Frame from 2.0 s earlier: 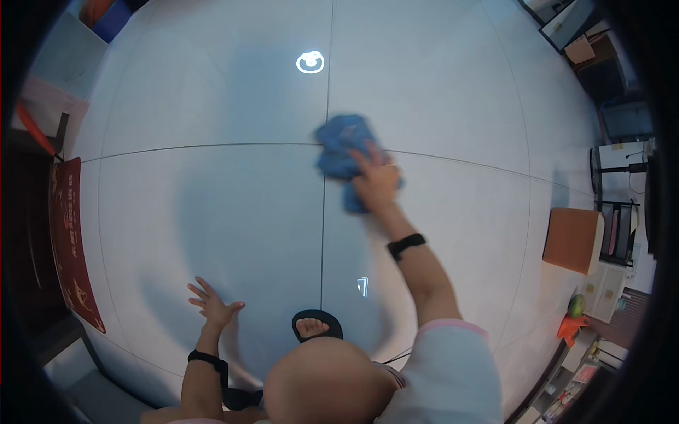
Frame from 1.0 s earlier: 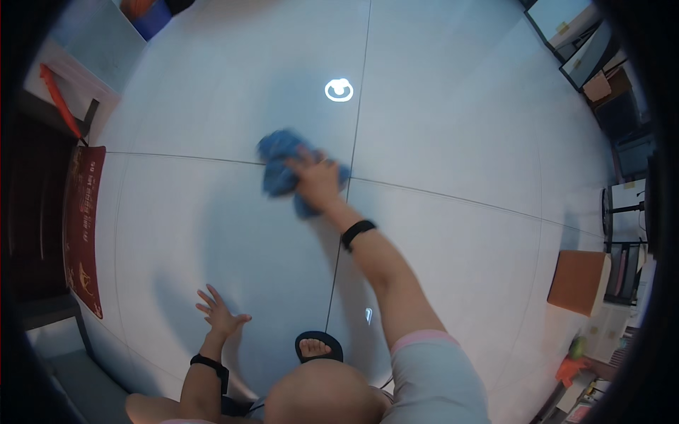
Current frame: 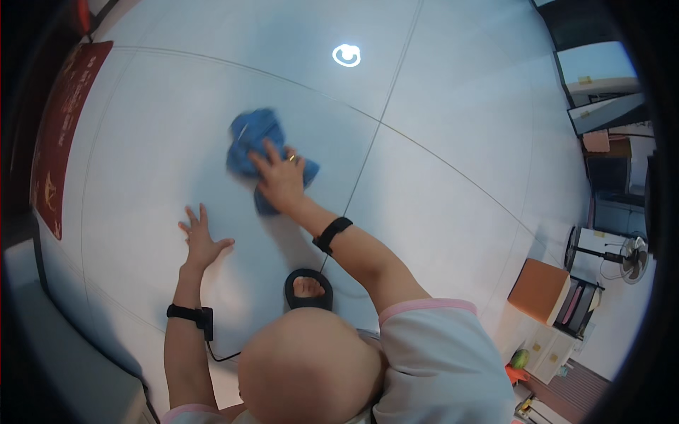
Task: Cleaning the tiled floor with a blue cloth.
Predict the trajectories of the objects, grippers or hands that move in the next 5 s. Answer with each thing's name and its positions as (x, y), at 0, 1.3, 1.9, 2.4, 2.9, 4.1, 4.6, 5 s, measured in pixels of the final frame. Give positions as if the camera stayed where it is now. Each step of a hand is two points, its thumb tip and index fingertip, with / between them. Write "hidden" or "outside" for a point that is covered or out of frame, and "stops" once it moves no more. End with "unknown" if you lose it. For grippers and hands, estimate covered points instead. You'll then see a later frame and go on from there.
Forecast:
blue cloth: (265, 159) (198, 268) (154, 312) (181, 304) (182, 329) (252, 270) (428, 192) (455, 243)
left hand: (232, 244)/(199, 204) (227, 278)/(179, 254) (159, 311)/(140, 314) (195, 301)/(168, 299) (194, 328)/(171, 330) (227, 319)/(205, 286) (288, 302)/(272, 258) (298, 297)/(281, 250)
right hand: (275, 173)/(267, 148) (220, 249)/(196, 213) (413, 302)/(405, 300) (402, 272)/(395, 275) (407, 273)/(398, 271) (262, 285)/(247, 274) (426, 204)/(439, 189) (454, 250)/(468, 247)

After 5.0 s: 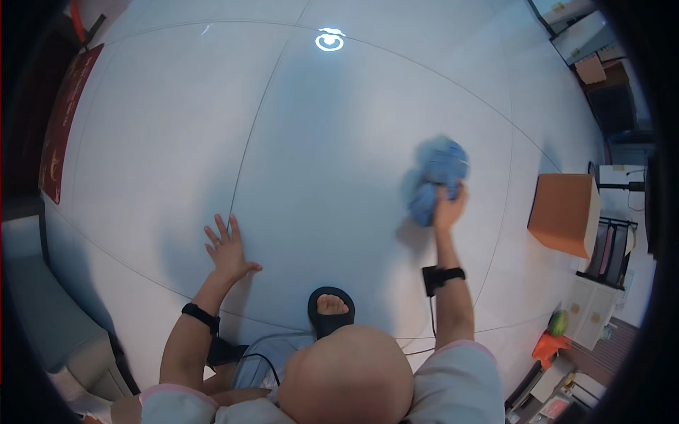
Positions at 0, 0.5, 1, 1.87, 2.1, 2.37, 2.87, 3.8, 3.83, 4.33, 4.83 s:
blue cloth: (438, 178) (280, 126) (478, 183) (480, 224) (433, 225) (341, 243) (452, 253) (485, 189) (480, 185) (367, 115) (331, 117)
left hand: (258, 270)/(229, 217) (253, 275)/(218, 222) (251, 274)/(217, 222) (244, 266)/(215, 213) (243, 264)/(214, 211) (244, 262)/(214, 209) (251, 267)/(216, 216) (252, 276)/(215, 227) (251, 276)/(214, 226) (259, 272)/(225, 223) (198, 307)/(174, 280)
right hand: (439, 186)/(457, 181) (281, 137)/(270, 116) (480, 183)/(493, 178) (477, 233)/(488, 217) (432, 242)/(440, 223) (352, 263)/(343, 246) (439, 259)/(457, 246) (483, 188)/(495, 183) (477, 183)/(489, 178) (379, 123)/(373, 104) (329, 128)/(329, 105)

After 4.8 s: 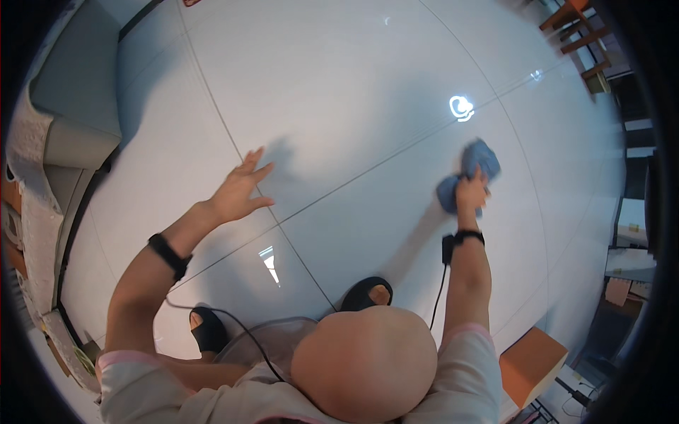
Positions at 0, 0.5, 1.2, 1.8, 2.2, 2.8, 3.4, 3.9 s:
blue cloth: (470, 175) (391, 195) (366, 177) (458, 211) (209, 220) (221, 195) (126, 245) (123, 245)
left hand: (269, 205)/(271, 164) (237, 257)/(217, 213) (263, 265)/(234, 214) (223, 221)/(214, 185) (235, 263)/(216, 209) (245, 214)/(229, 177) (139, 235)/(117, 238) (128, 230)/(112, 237)
right hand: (463, 181)/(475, 167) (405, 209)/(392, 190) (376, 191)/(368, 172) (452, 216)/(465, 202) (270, 227)/(252, 198) (424, 306)/(413, 299) (379, 232)/(386, 207) (239, 187)/(233, 130)

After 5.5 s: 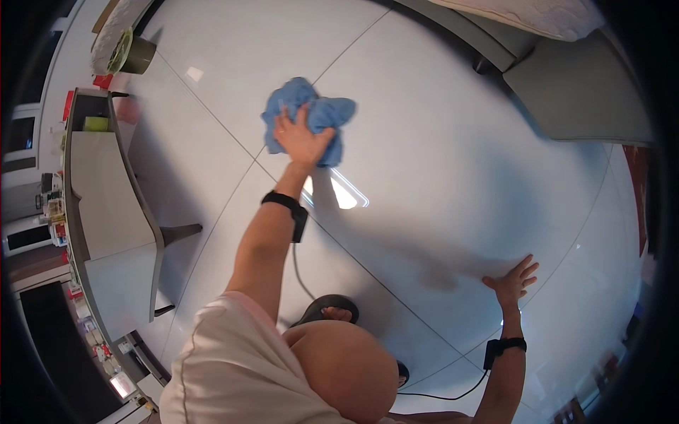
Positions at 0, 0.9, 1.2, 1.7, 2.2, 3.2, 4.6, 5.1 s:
blue cloth: (306, 121) (248, 155) (383, 228) (274, 201) (427, 157) (263, 131) (519, 312) (487, 350)
left hand: (329, 130)/(305, 104) (269, 159)/(245, 143) (373, 271)/(396, 243) (282, 232)/(271, 200) (419, 197)/(439, 176) (284, 131)/(263, 116) (383, 221)/(408, 164) (423, 234)/(468, 191)
right hand: (487, 281)/(532, 255) (495, 280)/(537, 255) (499, 279)/(539, 254) (493, 265)/(537, 256) (485, 262)/(530, 254) (486, 263)/(531, 257) (502, 325)/(523, 303) (474, 350)/(498, 353)

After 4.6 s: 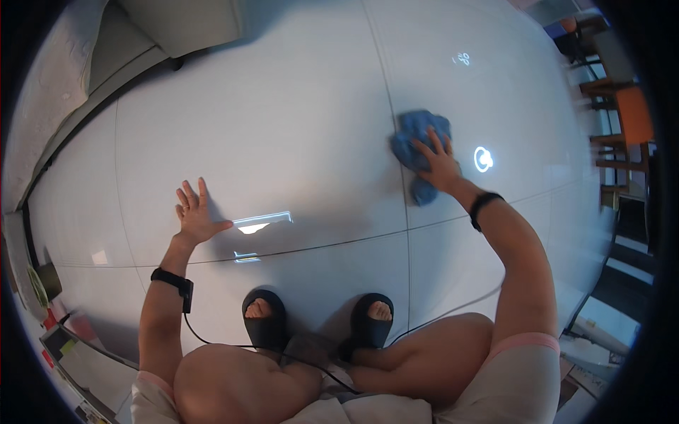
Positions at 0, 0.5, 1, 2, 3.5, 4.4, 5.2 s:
blue cloth: (421, 151) (435, 207) (460, 217) (475, 216) (455, 335) (493, 200) (385, 151)
left hand: (229, 226)/(198, 177) (237, 206)/(236, 144) (308, 243)/(317, 183) (339, 239)/(358, 175) (344, 230)/(365, 171) (374, 246)/(374, 192) (253, 245)/(252, 200)
right hand: (423, 176)/(414, 142) (426, 220)/(446, 197) (450, 229)/(466, 211) (470, 225)/(478, 209) (446, 341)/(462, 341) (488, 194)/(503, 187) (390, 167)/(395, 143)

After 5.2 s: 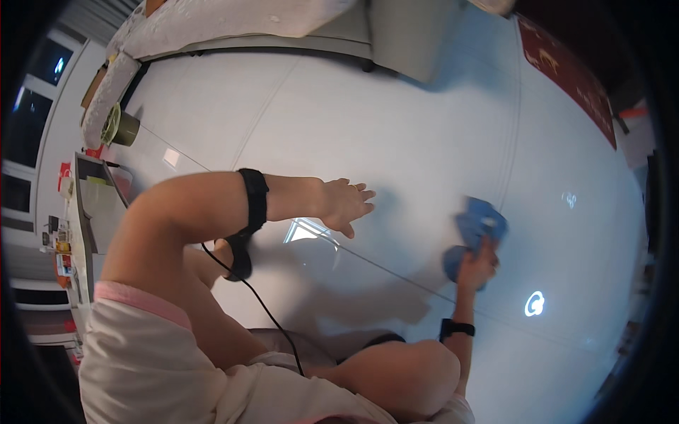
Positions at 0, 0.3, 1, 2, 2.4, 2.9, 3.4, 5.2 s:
blue cloth: (475, 238) (459, 206) (425, 173) (255, 91) (352, 89) (262, 76) (284, 136) (249, 135)
left hand: (348, 236)/(369, 206) (317, 193)/(337, 157) (411, 209)/(426, 200) (267, 101)/(262, 86) (355, 111)/(367, 89) (272, 83)/(267, 69) (290, 163)/(293, 143) (259, 158)/(256, 137)
right hand: (471, 253)/(486, 237) (454, 217)/(471, 198) (418, 387)/(426, 384) (384, 138)/(397, 113) (349, 169)/(380, 121) unknown

